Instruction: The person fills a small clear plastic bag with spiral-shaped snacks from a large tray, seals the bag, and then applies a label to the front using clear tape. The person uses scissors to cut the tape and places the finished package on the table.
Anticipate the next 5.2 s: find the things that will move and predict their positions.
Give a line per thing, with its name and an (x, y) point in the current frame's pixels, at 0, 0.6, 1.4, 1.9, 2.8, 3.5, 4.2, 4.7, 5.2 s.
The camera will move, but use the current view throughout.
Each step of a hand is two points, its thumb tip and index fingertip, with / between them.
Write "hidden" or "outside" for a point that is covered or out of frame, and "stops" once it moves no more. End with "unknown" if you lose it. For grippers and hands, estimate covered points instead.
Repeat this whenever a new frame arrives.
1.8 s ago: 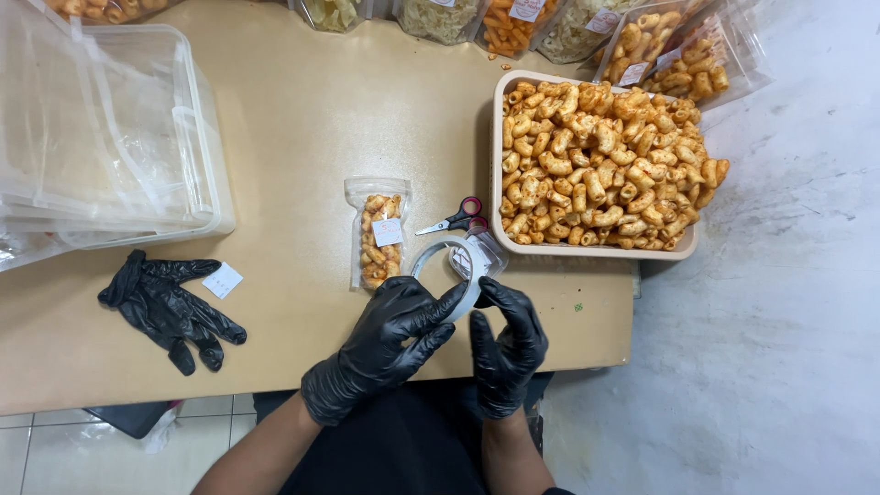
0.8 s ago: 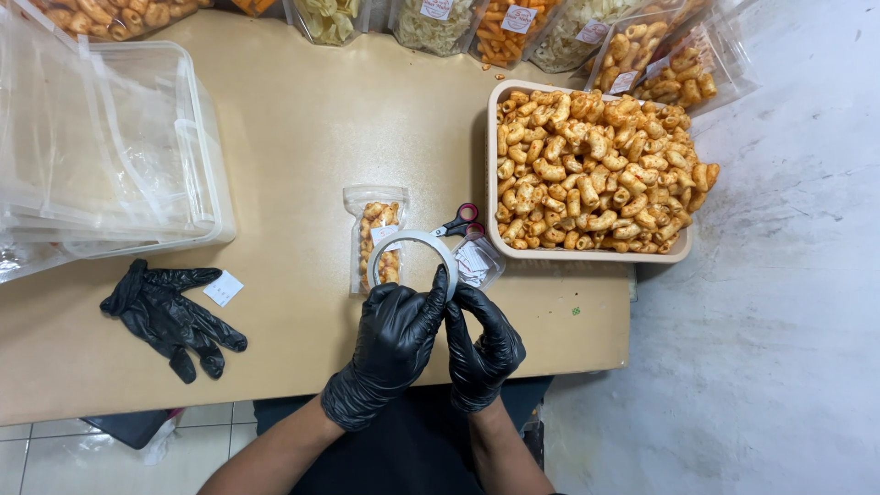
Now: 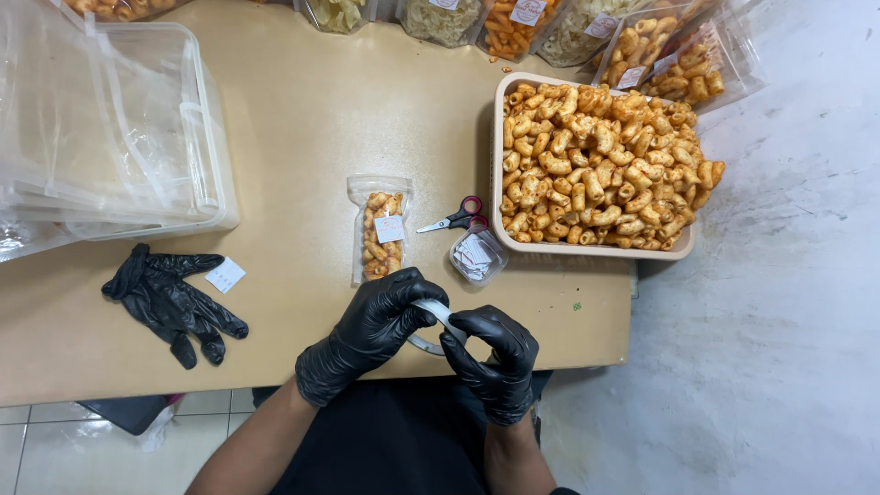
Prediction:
left hand: (437, 310)/(447, 304) (439, 315)/(447, 307) (440, 309)/(447, 299) (441, 313)/(448, 307) (451, 315)/(447, 316) (438, 313)/(437, 325) (454, 321)/(440, 334) (448, 321)/(434, 336) (446, 322)/(435, 338)
right hand: (445, 328)/(455, 319) (447, 331)/(461, 327) (452, 319)/(461, 318) (448, 327)/(464, 319) (441, 332)/(436, 330) stops

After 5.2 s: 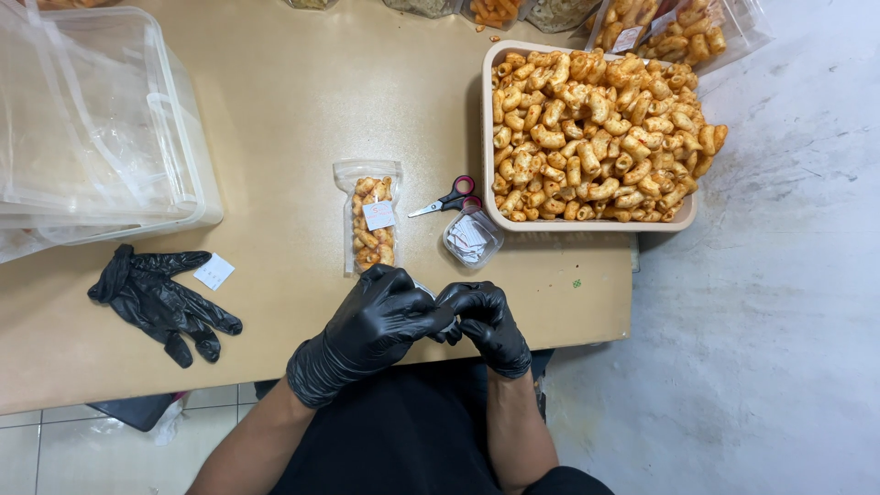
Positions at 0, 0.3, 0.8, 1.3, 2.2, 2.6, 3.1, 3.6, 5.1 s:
roll of clear tape: (424, 308) (421, 307) (414, 310) (418, 317) (390, 332) (392, 325) (404, 325) (405, 327) (386, 321)
left hand: (441, 309)/(430, 325) (440, 306)/(429, 324) (436, 309)/(418, 324) (430, 316)/(425, 314) (416, 295)/(415, 299) (415, 289)/(413, 294) (429, 290)/(424, 294) (431, 298)/(429, 297) (406, 287)/(408, 288)
right hand: (452, 318)/(435, 322) (442, 322)/(434, 321) (423, 325)/(424, 323) (447, 326)/(425, 310) (430, 316)/(420, 306) (430, 317)/(425, 302) (440, 320)/(440, 310) (441, 319)/(436, 308) (438, 326)/(431, 319)

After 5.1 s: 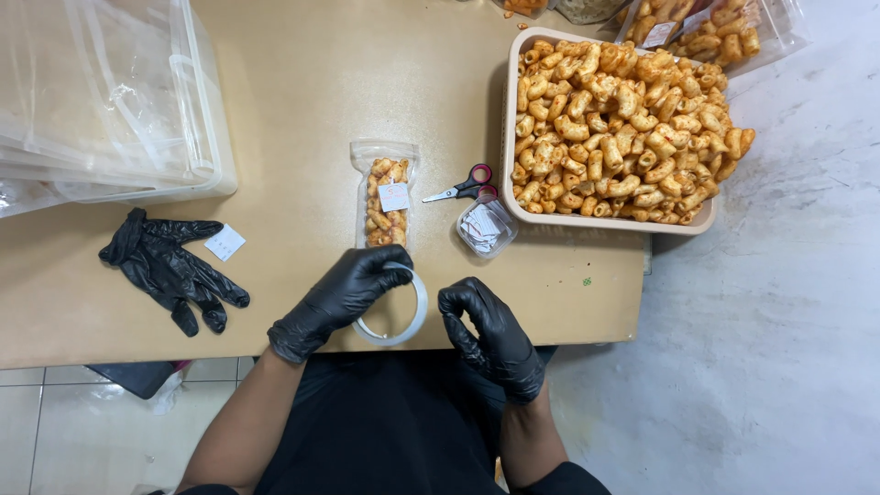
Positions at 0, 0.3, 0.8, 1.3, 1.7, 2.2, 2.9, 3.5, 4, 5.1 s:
roll of clear tape: (389, 304) (385, 311) (390, 326) (386, 303) (389, 306) (390, 309) (390, 299) (367, 255) (322, 220) (320, 211)
left hand: (411, 272)/(413, 273) (412, 278)/(410, 282) (426, 297)/(433, 293) (411, 269)/(410, 273) (416, 273)/(412, 279) (417, 274)/(411, 280) (405, 288)/(398, 243) (395, 309)/(376, 257) (354, 223)/(325, 229) (355, 201)/(332, 213)
right hand: (443, 311)/(436, 304) (429, 302)/(430, 289) (425, 315)/(426, 312) (447, 299)/(446, 287) (420, 328)/(435, 286) (434, 313)/(448, 301) (427, 291)/(426, 290) (416, 232)/(415, 227) (430, 196)/(430, 196) (423, 190)/(422, 193)

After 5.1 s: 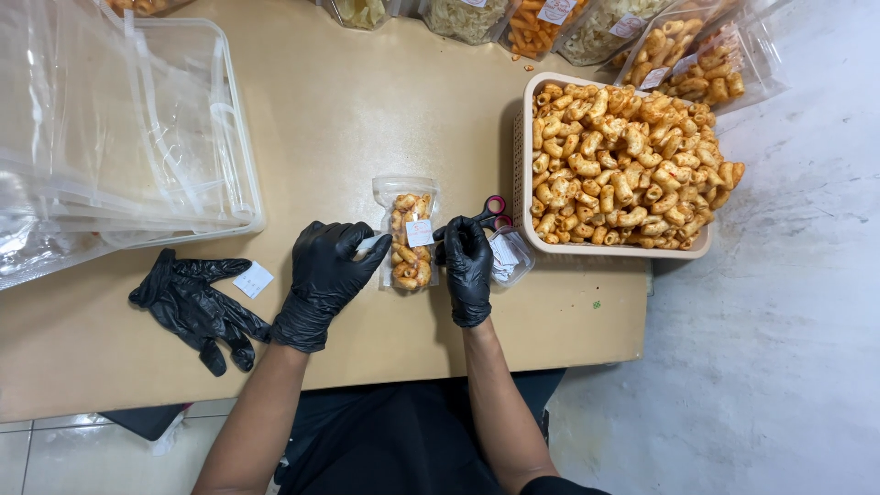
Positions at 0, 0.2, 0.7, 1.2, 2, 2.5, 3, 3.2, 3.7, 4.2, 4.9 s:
roll of clear tape: (355, 246) (353, 247) (352, 246) (349, 235) (345, 233) (347, 232) (347, 231) (349, 231) (354, 236) (362, 239) (370, 233)
small clear snack bag with white label: (408, 235) (408, 235) (408, 235) (408, 235) (408, 235) (406, 233) (406, 234) (405, 234) (414, 234) (417, 232) (407, 215)
left hand: (388, 236)/(366, 247) (386, 238)/(365, 251) (386, 235)/(364, 248) (386, 224)/(365, 231) (381, 239)/(404, 228) (378, 241)/(402, 229) (380, 243)/(406, 228) (384, 243)/(410, 229) (393, 240)/(406, 227) (397, 242)/(400, 230) (395, 238)/(397, 212)
right hand: (447, 222)/(446, 224) (445, 224)/(445, 226) (443, 227)/(443, 229) (439, 217)/(444, 214) (433, 225)/(436, 224) (432, 233)/(444, 224) (434, 250)/(430, 226) (435, 250)/(429, 228) (425, 247)/(418, 228) (420, 255)/(413, 229) (398, 263)/(399, 213)

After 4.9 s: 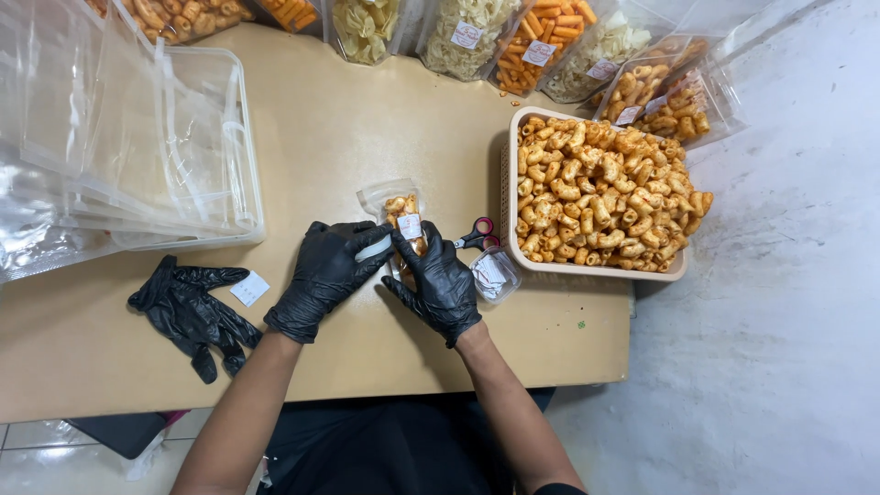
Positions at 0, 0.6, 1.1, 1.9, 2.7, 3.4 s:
small clear snack bag with white label: (399, 231) (390, 214) (381, 215) stops
small scissors with red and black handles: (473, 238) (473, 238) (450, 225) (437, 194) (415, 241) (397, 235)
left hand: (387, 254)/(390, 231) (374, 246)/(376, 217) (372, 250)/(365, 228) (372, 247)/(373, 225) (369, 242)/(373, 223) (364, 241)/(373, 223)
right hand: (389, 279)/(391, 231) (395, 265)/(389, 214) (447, 216)/(458, 226) (434, 210)/(447, 195) (429, 265)/(412, 229) (398, 235)/(402, 217)

